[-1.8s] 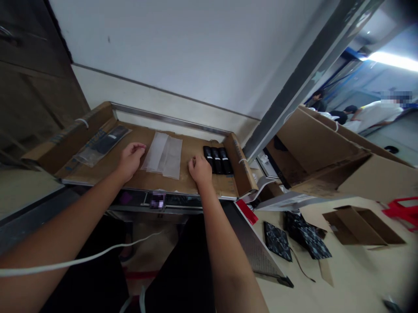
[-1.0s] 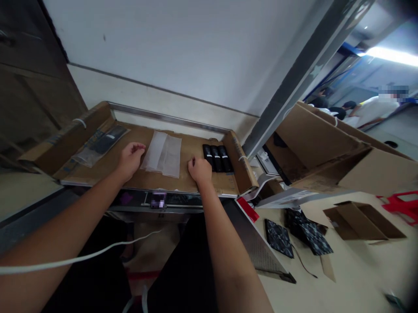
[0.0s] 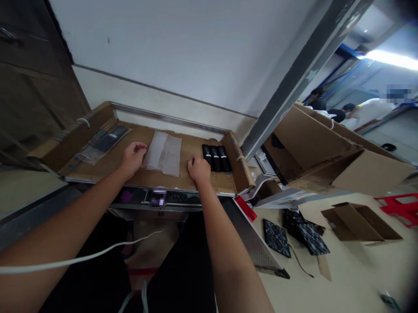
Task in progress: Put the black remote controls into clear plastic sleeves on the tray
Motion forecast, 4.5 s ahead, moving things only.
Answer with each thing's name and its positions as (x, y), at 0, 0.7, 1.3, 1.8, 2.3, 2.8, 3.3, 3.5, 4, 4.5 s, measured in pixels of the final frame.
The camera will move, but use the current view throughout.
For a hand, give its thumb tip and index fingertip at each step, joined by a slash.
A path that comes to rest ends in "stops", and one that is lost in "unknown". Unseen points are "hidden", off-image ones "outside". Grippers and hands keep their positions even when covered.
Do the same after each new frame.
black remote control: (110, 139) (110, 138) (125, 142) (165, 132) (191, 145) (196, 149) (200, 155) stops
clear plastic sleeve: (104, 143) (102, 143) (119, 147) (164, 138) (192, 151) (197, 154) (203, 143) (194, 115) (152, 155) (159, 155)
left hand: (145, 150)/(146, 148) (128, 145)/(126, 138) (131, 152)/(116, 148) (174, 139)/(170, 137) (200, 141)/(196, 139) (195, 126)/(192, 139) (209, 115)/(203, 128) (174, 69)/(184, 88) (146, 128)/(146, 129) (158, 134)/(151, 124)
right hand: (192, 161)/(193, 162) (192, 160)/(194, 162) (192, 161)/(193, 162) (196, 153)/(191, 160) (194, 162)/(194, 159) (189, 165)/(192, 164) (188, 162)/(193, 161) (191, 163)/(195, 158) (192, 162)/(195, 156) (193, 162)/(198, 154)

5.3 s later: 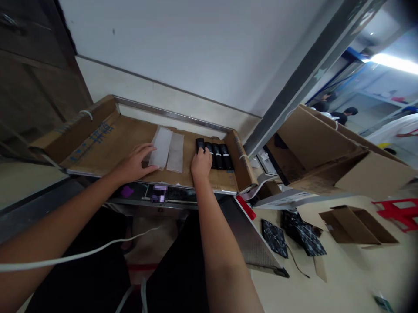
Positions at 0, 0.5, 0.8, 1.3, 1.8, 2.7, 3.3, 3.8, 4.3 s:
right hand: (199, 155)/(199, 150) (200, 155)/(198, 153) (200, 156)/(199, 153) (199, 157)/(199, 153) (198, 157)/(198, 153) (198, 157)/(199, 153) (182, 158)/(182, 156) (178, 157)/(175, 153) (179, 157)/(178, 157)

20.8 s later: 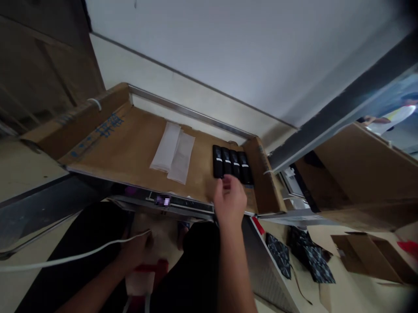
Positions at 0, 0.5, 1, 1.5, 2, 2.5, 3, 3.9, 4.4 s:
black remote control: (217, 162) (213, 163) (211, 183) (179, 224) (172, 227) (170, 229) (171, 227) (173, 227) (166, 231)
right hand: (220, 181)/(222, 177) (208, 166)/(219, 170) (218, 192)/(215, 196) (191, 225)/(189, 228) (180, 230)/(183, 233) (178, 231)/(180, 233) (178, 230)/(180, 231) (181, 227)/(182, 228) (171, 240)/(174, 236)

